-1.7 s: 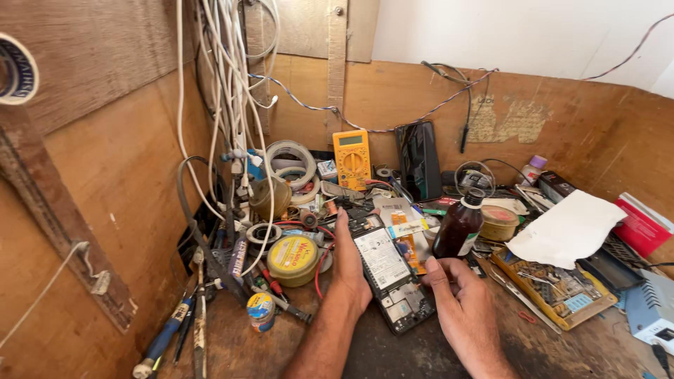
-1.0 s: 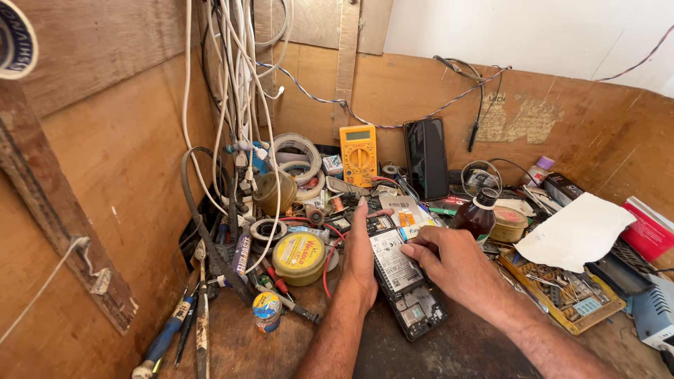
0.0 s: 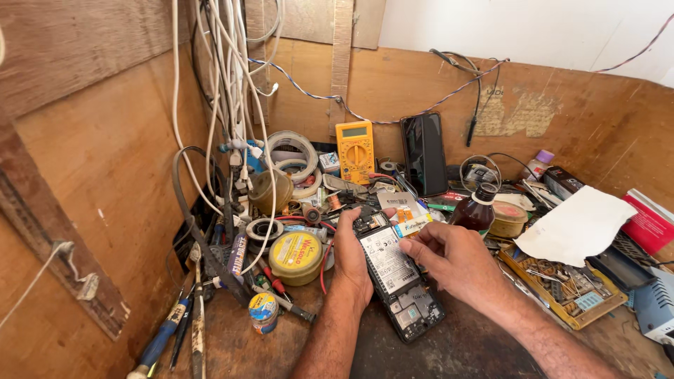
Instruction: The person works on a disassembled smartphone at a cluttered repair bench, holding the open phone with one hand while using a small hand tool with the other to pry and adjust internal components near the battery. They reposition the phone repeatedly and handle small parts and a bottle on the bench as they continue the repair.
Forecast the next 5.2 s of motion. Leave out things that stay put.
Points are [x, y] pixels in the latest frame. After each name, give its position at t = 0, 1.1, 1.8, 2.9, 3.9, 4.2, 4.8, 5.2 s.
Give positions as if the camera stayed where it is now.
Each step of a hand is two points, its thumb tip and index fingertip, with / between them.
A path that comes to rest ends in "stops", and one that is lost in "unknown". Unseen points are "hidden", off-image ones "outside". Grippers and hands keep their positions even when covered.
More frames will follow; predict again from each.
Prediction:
disassembled black smartphone: [397, 274] [402, 275] [402, 279] [410, 291] [408, 286] [403, 277] [411, 257] [415, 279]
flat metal pry tool with blue and yellow label: [414, 224] [409, 227] [416, 223] [410, 241] [413, 230] [415, 226] [430, 193] [384, 221]
left hand: [355, 209]/[393, 209] [363, 202]/[392, 207] [363, 204]/[387, 207] [380, 220]/[395, 221] [374, 220]/[390, 216] [365, 209]/[383, 206] [339, 198]/[394, 194] [389, 226]/[428, 246]
right hand: [402, 243]/[418, 252] [408, 249]/[414, 246] [396, 253]/[407, 256] [403, 257]/[427, 273] [400, 255]/[409, 258] [410, 241]/[430, 253] [455, 260]/[448, 259] [443, 242]/[431, 237]

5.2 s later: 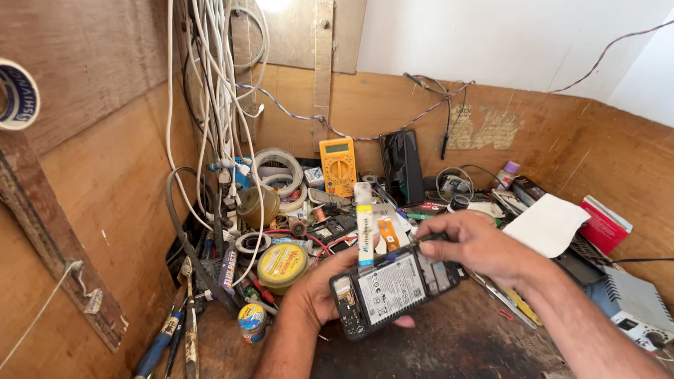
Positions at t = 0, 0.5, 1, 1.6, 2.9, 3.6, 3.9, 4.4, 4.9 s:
disassembled black smartphone: [396, 286] [373, 269] [360, 241] stops
flat metal pry tool with blue and yellow label: [365, 232] [332, 234] [367, 248] [382, 263] [376, 235] [375, 229] [377, 235] [376, 237] [374, 242]
left hand: [370, 237]/[408, 254] [366, 224]/[403, 237] [354, 219]/[360, 211] [361, 226]/[356, 210] [361, 226]/[358, 218] [363, 228]/[358, 222] [362, 228]/[356, 220] stops
right hand: [421, 251]/[410, 246] [390, 216]/[387, 195] [380, 241]/[371, 244] [372, 240]/[375, 242] [372, 230]/[381, 240] [390, 225]/[387, 231] [389, 233]/[384, 230] [381, 230]/[379, 232] [371, 228]/[376, 237]

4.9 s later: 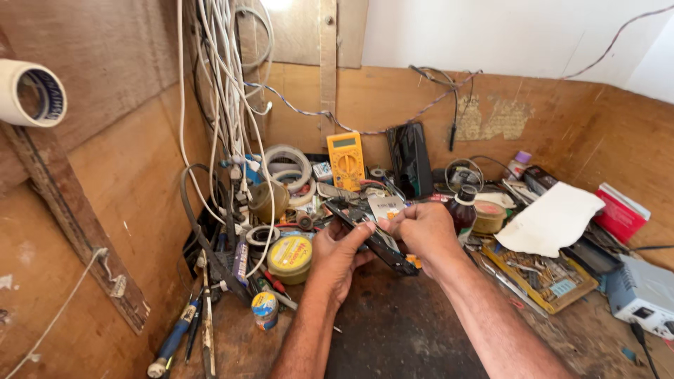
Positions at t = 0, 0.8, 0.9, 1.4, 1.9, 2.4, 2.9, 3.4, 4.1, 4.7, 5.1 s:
left hand: [367, 223]/[363, 214] [368, 227]/[362, 216] [367, 227]/[361, 217] [364, 226]/[361, 216] [365, 227]/[360, 216] [366, 229]/[360, 217] [366, 229]/[359, 217] [365, 230]/[359, 218] [363, 222]/[356, 210] [372, 222]/[373, 219] [380, 226]/[379, 219]
right hand: [381, 222]/[387, 231] [381, 223]/[387, 228] [382, 224]/[385, 228] [375, 223]/[382, 231] [377, 223]/[383, 230] [378, 225]/[382, 230] [381, 226]/[385, 230] [379, 223]/[382, 229] [381, 224]/[387, 228] [393, 227]/[394, 232] [396, 228]/[395, 235]

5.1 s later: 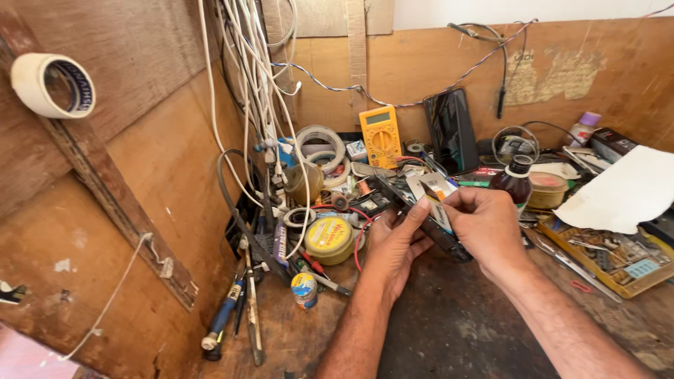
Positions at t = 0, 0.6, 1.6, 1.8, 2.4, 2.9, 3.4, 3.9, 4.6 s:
disassembled black smartphone: [423, 219] [413, 227] [401, 233] [404, 231] [411, 214] [413, 209] [408, 211] [414, 213] [414, 209]
flat metal pry tool with blue and yellow label: [432, 202] hidden [396, 249] [400, 247] [422, 239] [437, 257] [435, 250] hidden hidden
left hand: [421, 202]/[420, 195] [402, 207]/[409, 202] [391, 216]/[401, 204] [396, 214]/[405, 203] [417, 215]/[408, 185] [429, 225]/[412, 184] [426, 217]/[410, 186] [421, 207]/[415, 192] [425, 204]/[411, 185]
right hand: [439, 204]/[438, 211] [466, 212]/[460, 219] [438, 239]/[432, 242] [441, 236]/[434, 235] [425, 224]/[423, 214] [432, 229]/[431, 231] [428, 223]/[427, 226] [429, 212]/[429, 214] [433, 208]/[435, 217]

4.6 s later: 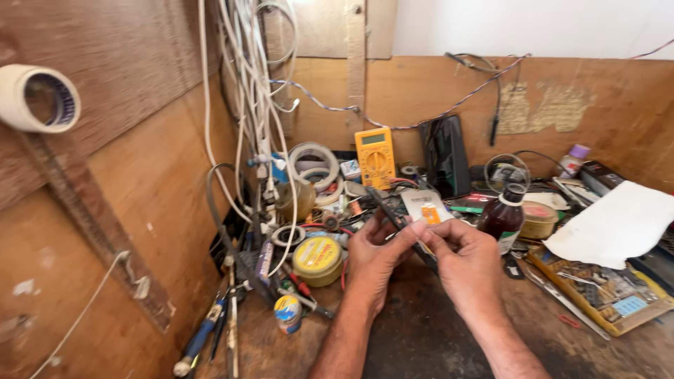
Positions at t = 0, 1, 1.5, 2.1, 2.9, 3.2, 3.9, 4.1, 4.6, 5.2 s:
flat metal pry tool with blue and yellow label: hidden [390, 238] [393, 242] [402, 244] [407, 246] [406, 243] [406, 228] [406, 221] stops
left hand: [416, 227]/[403, 207] [398, 231]/[396, 222] [396, 231]/[394, 222] [396, 234]/[393, 223] [397, 227]/[396, 217] [400, 228]/[397, 218] [400, 226]/[403, 222] [400, 229]/[404, 225] [400, 231]/[401, 224] [399, 231]/[398, 223]
right hand: [424, 232]/[426, 240] [410, 223]/[411, 226] [407, 225]/[408, 226] [405, 226]/[408, 228] [408, 237]/[408, 233] [409, 228]/[414, 239] [413, 219]/[422, 228] [413, 219]/[420, 226] [412, 220]/[418, 225] [409, 224]/[414, 228]

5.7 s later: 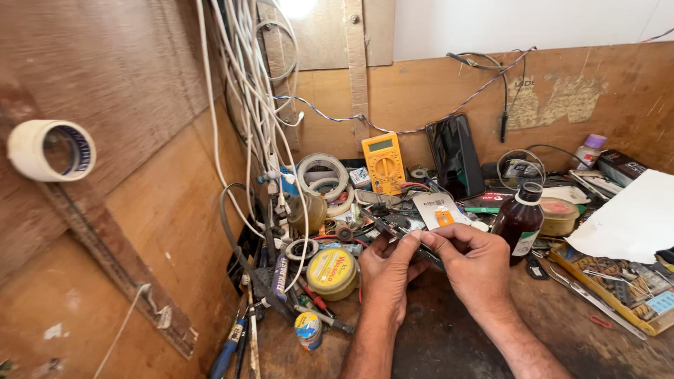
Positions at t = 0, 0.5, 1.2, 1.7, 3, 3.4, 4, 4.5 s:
disassembled black smartphone: [409, 240] [408, 240] [412, 242] [410, 245] [392, 232] [405, 239] [399, 238] [395, 240]
left hand: [414, 235]/[408, 225] [414, 235]/[409, 225] [402, 229]/[408, 222] [398, 231]/[409, 221] [382, 223]/[389, 211] [398, 226]/[403, 214] [402, 233]/[401, 222] [402, 241]/[399, 227]
right hand: [427, 236]/[426, 236] [431, 243]/[432, 242] [435, 241]/[431, 240] [433, 242]/[427, 242] [428, 250]/[428, 239] [427, 240]/[419, 236] [420, 236]/[420, 241] [418, 236]/[422, 245]

